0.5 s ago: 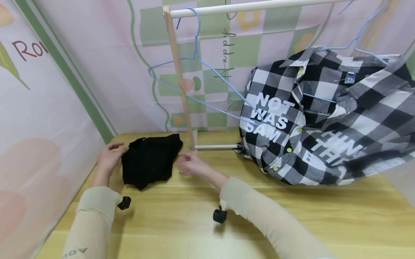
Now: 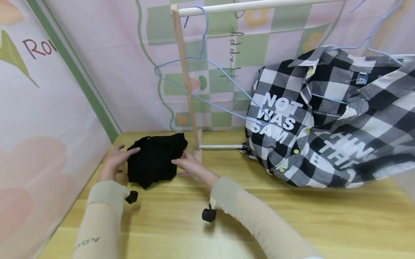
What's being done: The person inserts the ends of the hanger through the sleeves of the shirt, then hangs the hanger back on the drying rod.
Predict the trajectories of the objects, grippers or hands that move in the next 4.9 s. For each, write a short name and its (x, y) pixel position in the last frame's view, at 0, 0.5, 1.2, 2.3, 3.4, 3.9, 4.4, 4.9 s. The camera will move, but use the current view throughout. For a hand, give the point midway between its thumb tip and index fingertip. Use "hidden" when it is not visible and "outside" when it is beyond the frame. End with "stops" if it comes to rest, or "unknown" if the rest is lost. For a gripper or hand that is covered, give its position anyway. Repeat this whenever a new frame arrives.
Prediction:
black collared shirt: (155, 159) (154, 158) (152, 164) (154, 170) (149, 171) (153, 172) (167, 176) (179, 177)
left hand: (139, 146) (145, 150) (147, 159) (142, 158) (143, 161) (148, 161) (160, 164) (168, 165)
right hand: (187, 156) (184, 158) (184, 164) (192, 161) (181, 161) (189, 157) (206, 158) (221, 160)

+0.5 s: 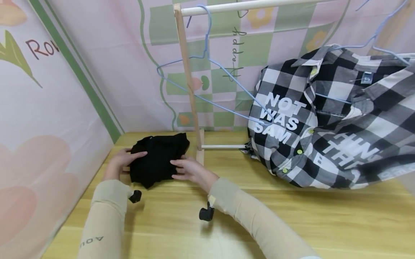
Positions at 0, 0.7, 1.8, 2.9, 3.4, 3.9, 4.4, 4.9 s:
black collared shirt: (158, 158) (156, 164) (157, 171) (153, 172) (157, 173) (172, 177) (185, 178) (201, 186)
left hand: (147, 150) (149, 159) (144, 158) (146, 161) (150, 161) (162, 164) (170, 165) (184, 172)
right hand: (186, 158) (186, 164) (195, 161) (184, 161) (192, 157) (208, 158) (223, 160) (241, 167)

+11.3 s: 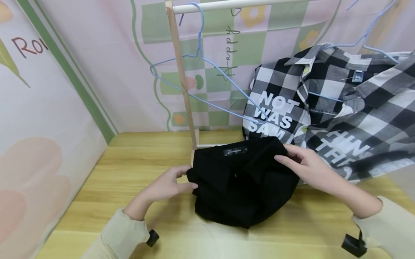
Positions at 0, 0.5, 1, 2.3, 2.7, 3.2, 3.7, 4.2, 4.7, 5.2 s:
black collared shirt: (243, 182) (244, 176) (245, 170) (230, 190) (230, 190) (230, 190) (230, 191) (230, 191) (229, 190) (230, 187)
left hand: (208, 181) (200, 170) (195, 160) (191, 170) (202, 164) (200, 171) (203, 173) (207, 174) (207, 176) (202, 171)
right hand: (285, 159) (292, 153) (306, 146) (261, 163) (256, 166) (260, 166) (259, 168) (253, 178) (253, 176) (257, 174)

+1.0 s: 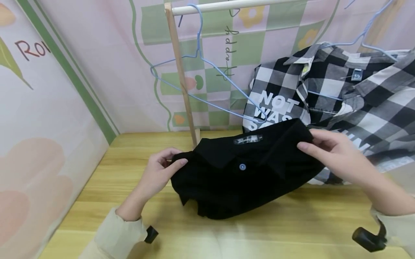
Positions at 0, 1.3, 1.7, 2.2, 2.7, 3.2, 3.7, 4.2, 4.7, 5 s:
black collared shirt: (245, 170) (231, 189) (231, 190) (230, 190) (230, 190) (230, 190) (230, 190) (230, 186) (230, 184) (230, 183)
left hand: (195, 160) (192, 170) (202, 163) (201, 171) (204, 173) (207, 174) (208, 176) (203, 171) (198, 166) (197, 160)
right hand: (306, 144) (261, 162) (257, 165) (261, 165) (259, 168) (253, 177) (253, 176) (258, 173) (263, 169) (267, 166)

